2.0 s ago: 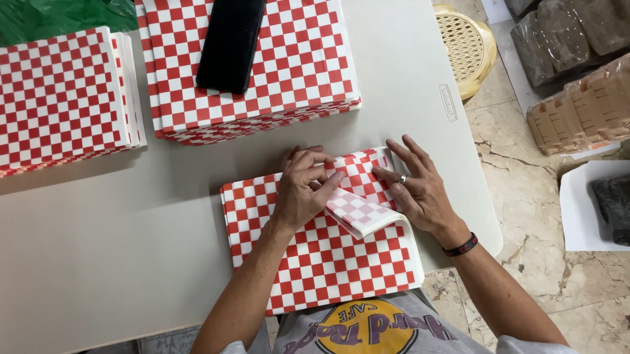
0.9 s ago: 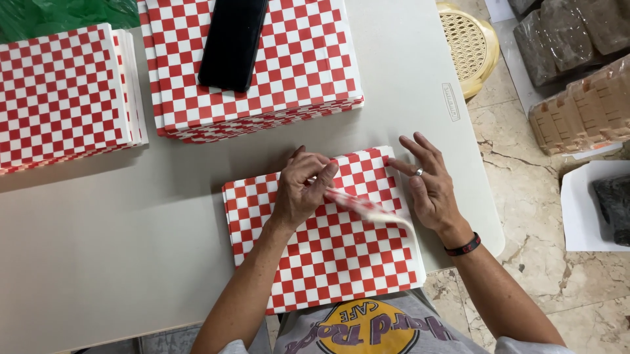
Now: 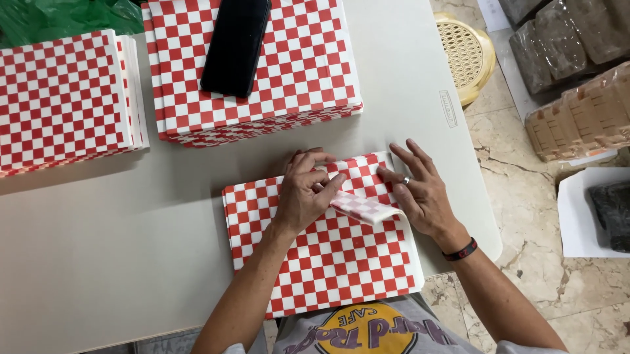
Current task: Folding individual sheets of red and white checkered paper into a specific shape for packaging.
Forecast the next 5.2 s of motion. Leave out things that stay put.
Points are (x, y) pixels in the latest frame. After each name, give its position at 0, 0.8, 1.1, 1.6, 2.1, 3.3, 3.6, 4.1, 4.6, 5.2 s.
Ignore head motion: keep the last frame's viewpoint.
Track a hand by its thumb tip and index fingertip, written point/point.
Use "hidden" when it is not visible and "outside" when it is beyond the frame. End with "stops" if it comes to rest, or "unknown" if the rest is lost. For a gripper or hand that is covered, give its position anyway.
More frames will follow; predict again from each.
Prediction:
left hand: (345, 177)/(330, 196) (346, 177)/(328, 195) (347, 182)/(333, 181) (348, 180)/(329, 195) (346, 181)/(334, 188) (347, 179)/(331, 194) (346, 178)/(331, 189) (348, 179)/(328, 195) (338, 173)/(329, 193) (344, 178)/(332, 179)
right hand: (397, 186)/(378, 171) (396, 184)/(378, 170) (409, 183)/(387, 160) (396, 184)/(378, 168) (413, 181)/(390, 160) (396, 184)/(377, 168) (413, 180)/(391, 154) (394, 185)/(376, 171) (409, 181)/(385, 165) (409, 182)/(387, 158)

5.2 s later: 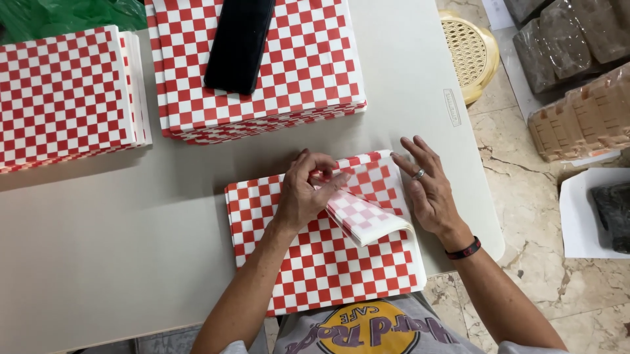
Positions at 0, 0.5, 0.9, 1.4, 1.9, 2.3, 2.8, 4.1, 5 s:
left hand: (347, 177)/(336, 178) (350, 175)/(332, 192) (351, 180)/(337, 168) (352, 179)/(331, 195) (350, 178)/(332, 188) (347, 174)/(332, 194) (351, 179)/(334, 190) (349, 177)/(335, 186) (346, 184)/(356, 171)
right hand: (413, 181)/(391, 157) (402, 182)/(381, 167) (418, 178)/(394, 155) (403, 182)/(382, 167) (404, 185)/(383, 160) (411, 180)/(386, 164) (405, 183)/(382, 164) (416, 180)/(392, 157) (403, 192)/(394, 184)

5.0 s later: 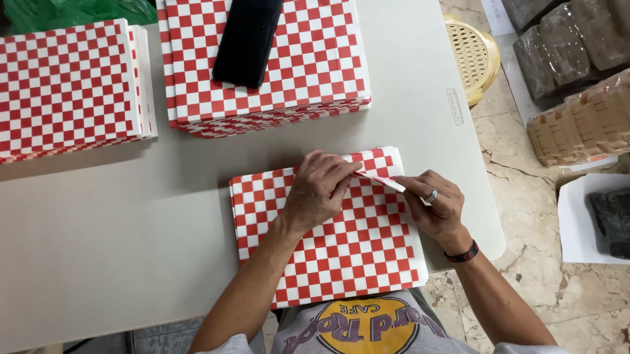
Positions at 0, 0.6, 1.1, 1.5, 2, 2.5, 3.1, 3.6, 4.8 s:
left hand: (349, 178)/(359, 166) (341, 176)/(354, 172) (346, 181)/(361, 172) (342, 176)/(354, 163) (341, 174)/(353, 158) (340, 184)/(347, 176) (359, 183)/(345, 187) (358, 178)/(348, 167) (357, 175)/(349, 176)
right hand: (405, 186)/(396, 178) (401, 194)/(390, 186) (398, 195)/(386, 173) (388, 181)/(392, 171) (370, 343)/(354, 327) (439, 242)/(443, 231) (403, 176)/(386, 160) (423, 168)/(397, 152) (409, 168)/(388, 158)

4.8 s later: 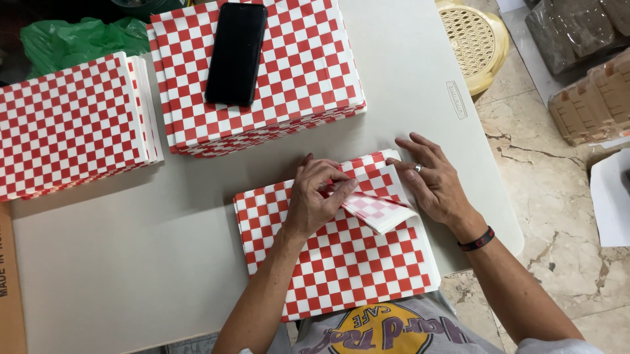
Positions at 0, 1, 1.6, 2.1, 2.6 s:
thin stack of red and white checkered paper sheets: (335, 237) (333, 234) (333, 231) (334, 237) (342, 249)
left hand: (355, 183)/(348, 183) (354, 187)/(349, 188) (350, 194)/(349, 189) (348, 196)/(348, 161) (243, 239)/(195, 201)
right hand: (409, 170)/(388, 160) (412, 189)/(409, 176) (398, 197)/(396, 187) (384, 220)/(395, 155) (408, 187)/(409, 185)

